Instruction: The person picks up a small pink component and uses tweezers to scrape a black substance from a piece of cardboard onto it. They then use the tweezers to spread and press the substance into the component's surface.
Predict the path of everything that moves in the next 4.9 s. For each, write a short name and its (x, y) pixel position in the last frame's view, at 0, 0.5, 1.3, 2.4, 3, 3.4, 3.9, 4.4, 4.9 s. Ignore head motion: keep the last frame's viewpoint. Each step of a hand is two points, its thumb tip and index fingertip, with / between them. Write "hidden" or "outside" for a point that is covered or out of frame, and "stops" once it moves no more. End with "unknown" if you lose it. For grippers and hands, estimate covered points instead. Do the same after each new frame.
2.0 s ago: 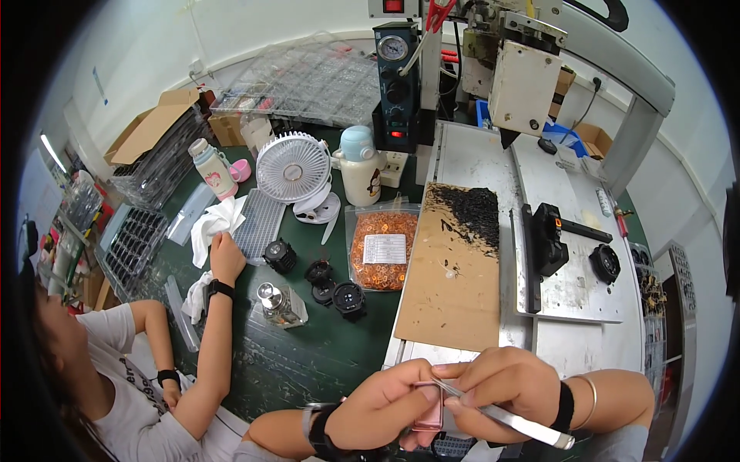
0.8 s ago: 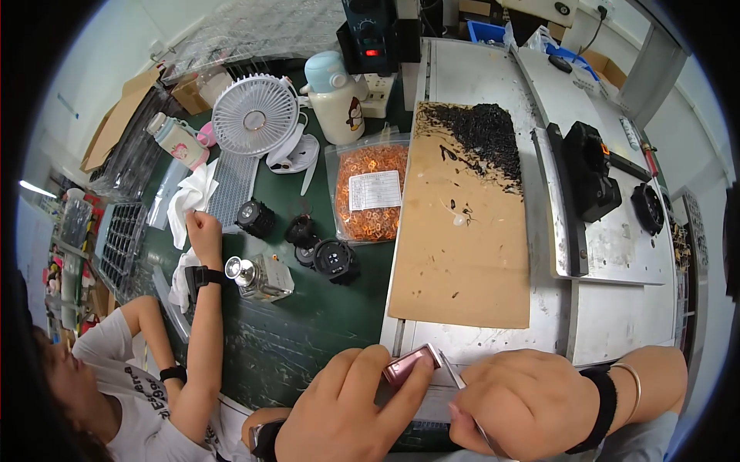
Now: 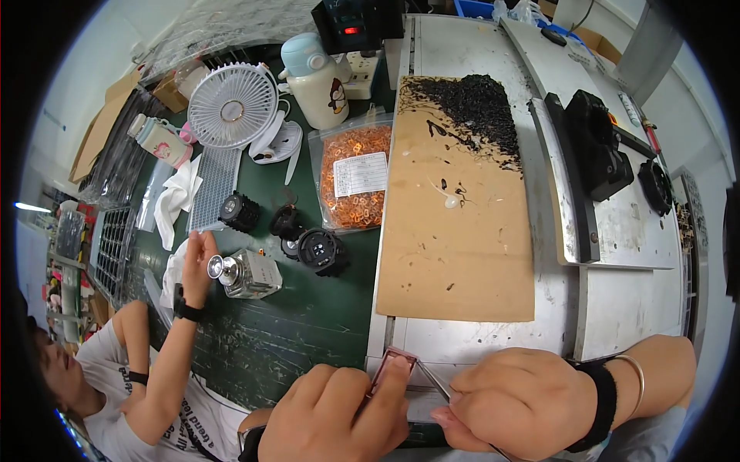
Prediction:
small pink rectangular component: (391, 370) (397, 373) (404, 384) (401, 380) (397, 380) (398, 379) (399, 381) (398, 379) (387, 370)
metal tweezers: (460, 410) (456, 407) (458, 404) (452, 402) (434, 387) (436, 388) (452, 410) (431, 383) outside
left hand: (386, 398)/(404, 360) (397, 403)/(407, 362) (408, 416)/(412, 373) (406, 416)/(410, 370) (402, 415)/(408, 370) (402, 416)/(408, 370) (401, 416)/(407, 371) (397, 418)/(409, 375) (378, 404)/(399, 366)
right hand: (449, 424)/(480, 418) (449, 430)/(471, 424) (456, 424)/(474, 424) (441, 420)/(466, 417) (445, 433)/(452, 418) (430, 427)/(449, 421) (445, 423)/(460, 418) (434, 426)/(446, 410) (488, 417)/(463, 410)

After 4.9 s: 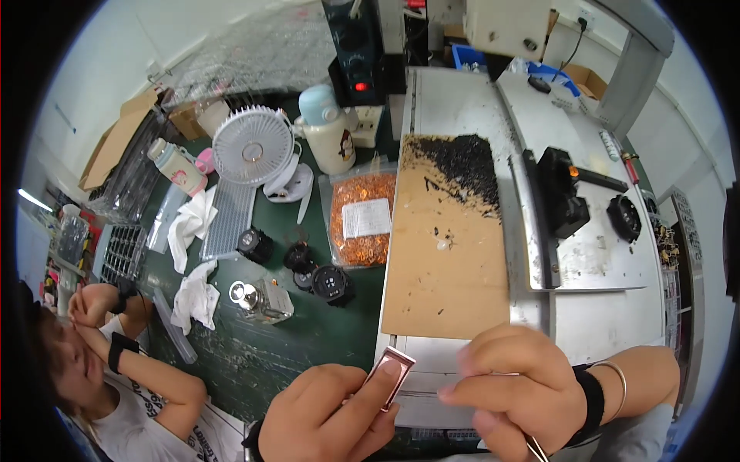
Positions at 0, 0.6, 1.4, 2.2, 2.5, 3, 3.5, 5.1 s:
small pink rectangular component: (390, 374) (415, 403) (433, 414) (411, 381) (398, 381) (387, 387) (386, 391) hidden
metal tweezers: (532, 442) (453, 443) (455, 448) (507, 381) (489, 414) (471, 413) (423, 401) (470, 419)
left hand: (382, 405)/(400, 368) (413, 420)/(432, 400) (409, 441)/(433, 424) (403, 414)/(420, 387) (384, 415)/(407, 379) (368, 417)/(396, 386) (368, 420)/(397, 388) unknown
right hand: (470, 406)/(448, 394) (451, 395)/(440, 385) (463, 414)/(459, 395) (469, 376)/(458, 368) (444, 413)/(427, 377) (444, 418)/(449, 403) (442, 423)/(441, 414) (443, 421)/(447, 411)

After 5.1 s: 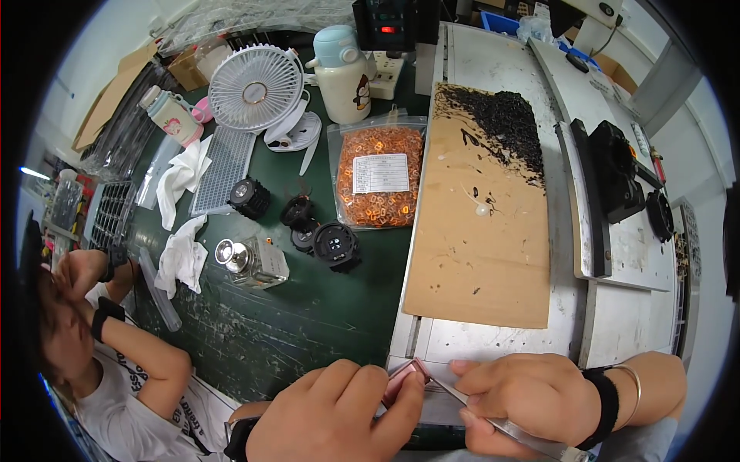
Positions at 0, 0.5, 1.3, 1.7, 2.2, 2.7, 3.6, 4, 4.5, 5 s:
small pink rectangular component: hidden (404, 374) (403, 373) (403, 372) (404, 372) (406, 351) (513, 428) (561, 455) (544, 420) (549, 421)
metal tweezers: (499, 422) (506, 420) (513, 409) (510, 409) (510, 411) (529, 373) (625, 445) (630, 428) (650, 441) outside
right hand: (467, 422)/(475, 413) (462, 414)/(475, 404) (462, 410)/(478, 400) (464, 409)/(479, 399) (465, 408)/(480, 403) (473, 386)/(481, 380) outside (601, 451)/(599, 430) outside/(648, 408) outside/(617, 460)

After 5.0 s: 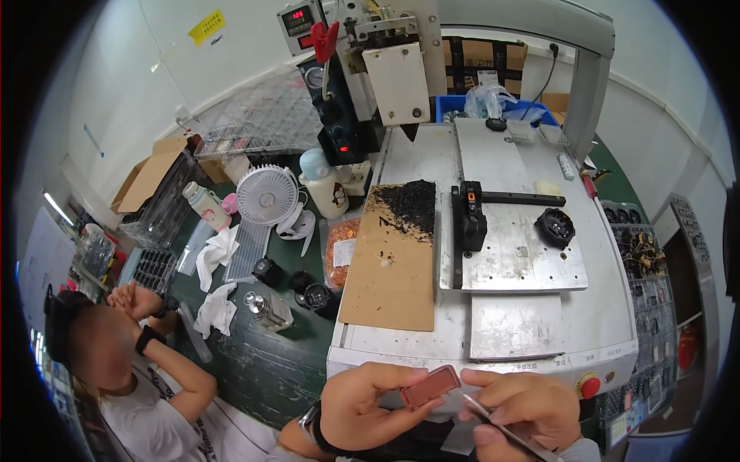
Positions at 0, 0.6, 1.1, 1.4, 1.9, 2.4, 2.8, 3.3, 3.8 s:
small pink rectangular component: (429, 388) (427, 391) (425, 389) (424, 386) (420, 394) (416, 401) (388, 349) (386, 351) (375, 357)
metal tweezers: (506, 431) (494, 431) (498, 427) (496, 432) (510, 429) (524, 423) (516, 402) (440, 371) (390, 345)
left hand: (429, 407)/(420, 368) (427, 407)/(430, 375) (430, 404)/(432, 374) (428, 406)/(417, 375) (429, 414)/(403, 383) (429, 409)/(413, 391) (393, 368)/(384, 357) (383, 374)/(382, 358) (367, 382)/(370, 363)
right hand: (472, 438)/(480, 419) (458, 426)/(482, 429) (461, 426)/(482, 425) (455, 434)/(478, 429) (474, 428)/(494, 421) (506, 458)/(466, 417) (471, 425)/(501, 350) (455, 391)/(408, 353) (417, 347)/(394, 335)

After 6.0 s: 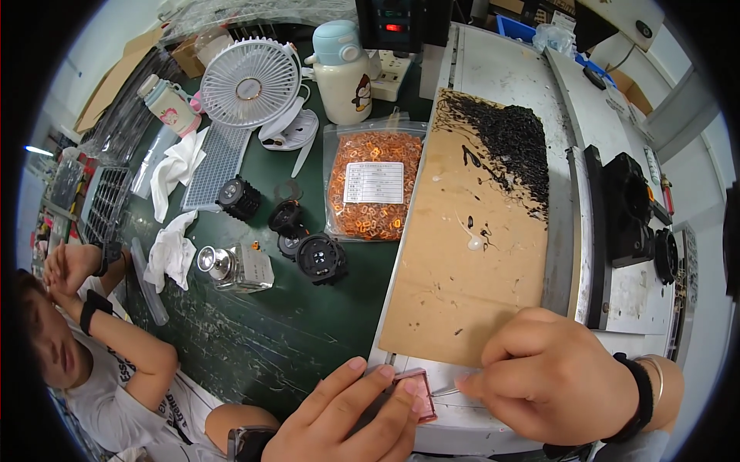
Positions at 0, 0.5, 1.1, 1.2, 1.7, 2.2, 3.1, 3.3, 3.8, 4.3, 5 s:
metal tweezers: (449, 392) (456, 399) (447, 406) (448, 407) (447, 401) (448, 402) (449, 404) (448, 402) (445, 406) (446, 406) (445, 395)
right hand: (474, 398)/(485, 400) (487, 400)/(476, 399) (485, 407)/(468, 406) (483, 408)/(469, 408) (474, 406)/(487, 408) unknown

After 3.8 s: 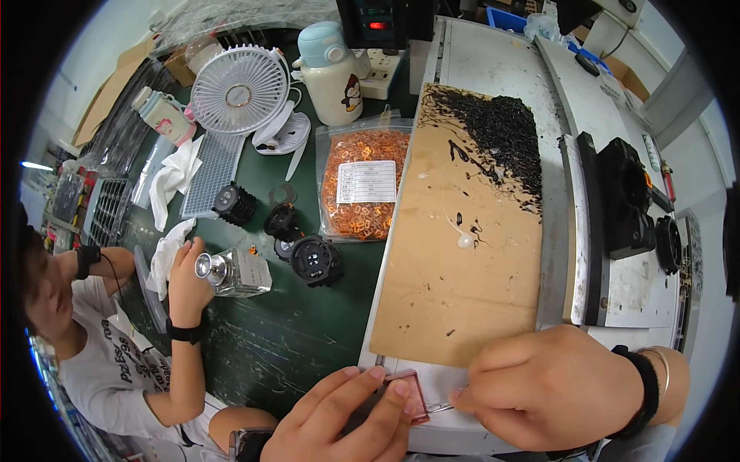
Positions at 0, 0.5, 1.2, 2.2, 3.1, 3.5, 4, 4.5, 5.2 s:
small pink rectangular component: (407, 397) (409, 397) (408, 395) (407, 395) (406, 396) (405, 397) (425, 385) hidden hidden
metal tweezers: (441, 407) (441, 407) (440, 395) (438, 389) (439, 398) (440, 402) hidden hidden hidden
right hand: (476, 407)/(468, 407) (476, 405)/(472, 407) (477, 402)/(470, 402) (475, 401)/(462, 398) (477, 406)/(465, 404) (476, 404)/(464, 398) (492, 417)/(444, 386) (494, 401)/(450, 378) (493, 400)/(469, 386)

